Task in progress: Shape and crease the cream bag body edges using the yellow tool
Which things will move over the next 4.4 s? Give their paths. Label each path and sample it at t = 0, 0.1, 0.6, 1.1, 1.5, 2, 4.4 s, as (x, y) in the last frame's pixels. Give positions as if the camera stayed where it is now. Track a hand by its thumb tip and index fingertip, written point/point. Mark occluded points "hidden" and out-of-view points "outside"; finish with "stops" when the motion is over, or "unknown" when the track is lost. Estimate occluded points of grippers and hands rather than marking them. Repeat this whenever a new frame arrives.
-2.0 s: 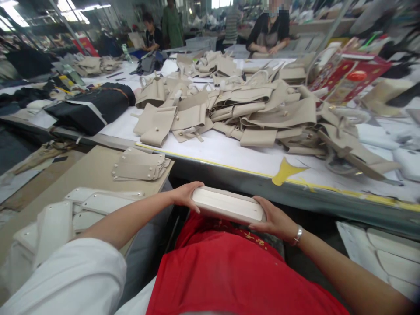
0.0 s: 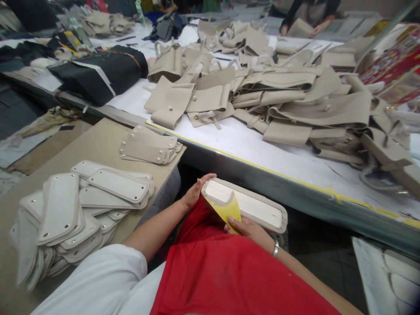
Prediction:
cream bag body: (245, 205) (246, 205) (249, 204) (253, 207) (255, 211) (248, 209) (238, 198)
yellow plastic creasing tool: (227, 209) (227, 210) (228, 209) (228, 209) (230, 209) (335, 182) (342, 179)
left hand: (199, 178)/(215, 175) (199, 180)/(215, 175) (205, 176)/(220, 176) (227, 185)/(223, 181) (231, 182)/(225, 184) (214, 210)/(216, 180) (212, 209)/(224, 187)
right hand: (228, 217)/(226, 229) (229, 217)/(226, 229) (229, 215)/(226, 225) (230, 214)/(228, 226) (226, 217)/(227, 229) (337, 188)/(342, 187) unknown

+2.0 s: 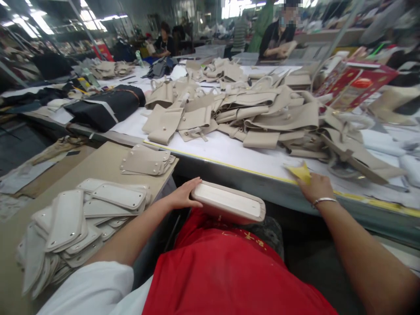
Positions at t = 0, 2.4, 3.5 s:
cream bag body: (228, 201) (219, 193) (239, 197)
left hand: (199, 205)/(200, 181) (197, 205)/(208, 186) unknown

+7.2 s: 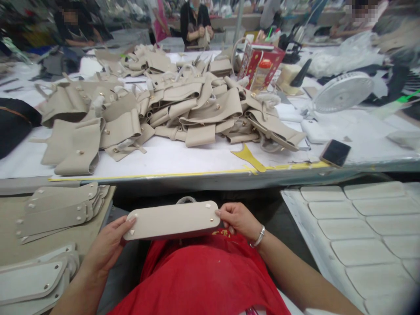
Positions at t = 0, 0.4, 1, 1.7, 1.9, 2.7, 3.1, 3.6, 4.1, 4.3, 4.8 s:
beige studded base panel: (172, 220) (176, 223) (180, 224) (182, 225) (182, 225) (180, 224) (176, 224) (174, 224) (168, 224) (164, 221) (170, 224)
left hand: (141, 222)/(143, 222) (146, 222)/(136, 217) (214, 238)/(212, 206) (216, 238)/(213, 208) (216, 238)/(214, 208) (215, 239)/(213, 208) (216, 241)/(213, 208) (128, 230)/(130, 236) (127, 224)/(129, 231) (117, 219)/(118, 227) (132, 224)/(132, 233)
right hand: (217, 216)/(226, 226) (215, 220)/(222, 229) (218, 219)/(224, 229) (218, 221)/(225, 228) (219, 221)/(225, 229) (216, 221)/(223, 230) (214, 222)/(223, 230) (205, 221)/(219, 230) (204, 221)/(216, 229) (203, 220)/(216, 229) (203, 213)/(217, 218)

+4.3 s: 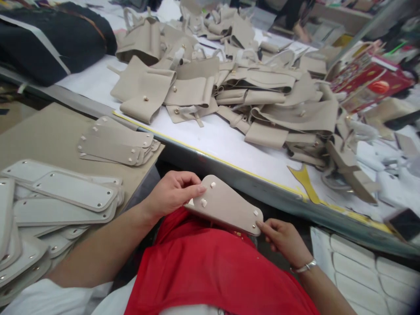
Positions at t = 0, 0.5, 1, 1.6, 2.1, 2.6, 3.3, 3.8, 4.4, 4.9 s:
left hand: (202, 187)/(195, 193) (189, 191)/(184, 198) (190, 188)/(182, 195) (188, 191)/(179, 195) (188, 190)/(179, 195) (189, 189)/(180, 194) (191, 191)/(187, 185) (208, 193)/(213, 185) (210, 221)/(214, 184) (212, 219)/(212, 186)
right hand: (257, 222)/(265, 235) (262, 217)/(272, 227) (190, 209)/(197, 184) (189, 209)/(196, 185) (184, 202)/(191, 185) (184, 204)/(193, 184) (205, 213)/(211, 190) (206, 213)/(212, 191) (257, 221)/(265, 229) (263, 208)/(253, 207)

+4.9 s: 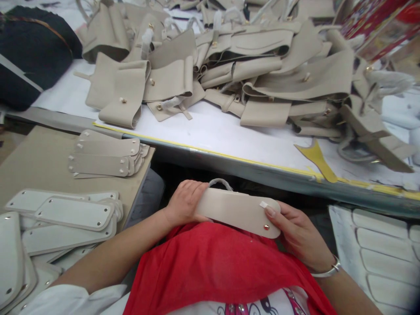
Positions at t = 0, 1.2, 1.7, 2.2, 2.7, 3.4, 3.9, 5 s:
beige studded base panel: (233, 210) (231, 208) (235, 209) (228, 210) (233, 210) (226, 211) (222, 208) (221, 209)
left hand: (212, 223)/(208, 185) (212, 220)/(211, 189) (213, 219)/(218, 192) (266, 239)/(264, 203) (267, 237)/(267, 202) (262, 237)/(265, 203) (263, 245)/(270, 209) (180, 196)/(175, 194)
right hand: (264, 208)/(254, 205) (266, 212)/(279, 228) (269, 214)/(277, 228) (270, 217)/(279, 229) (274, 216)/(280, 228) (269, 218)/(283, 231) (269, 220)/(278, 228) (180, 209)/(186, 188)

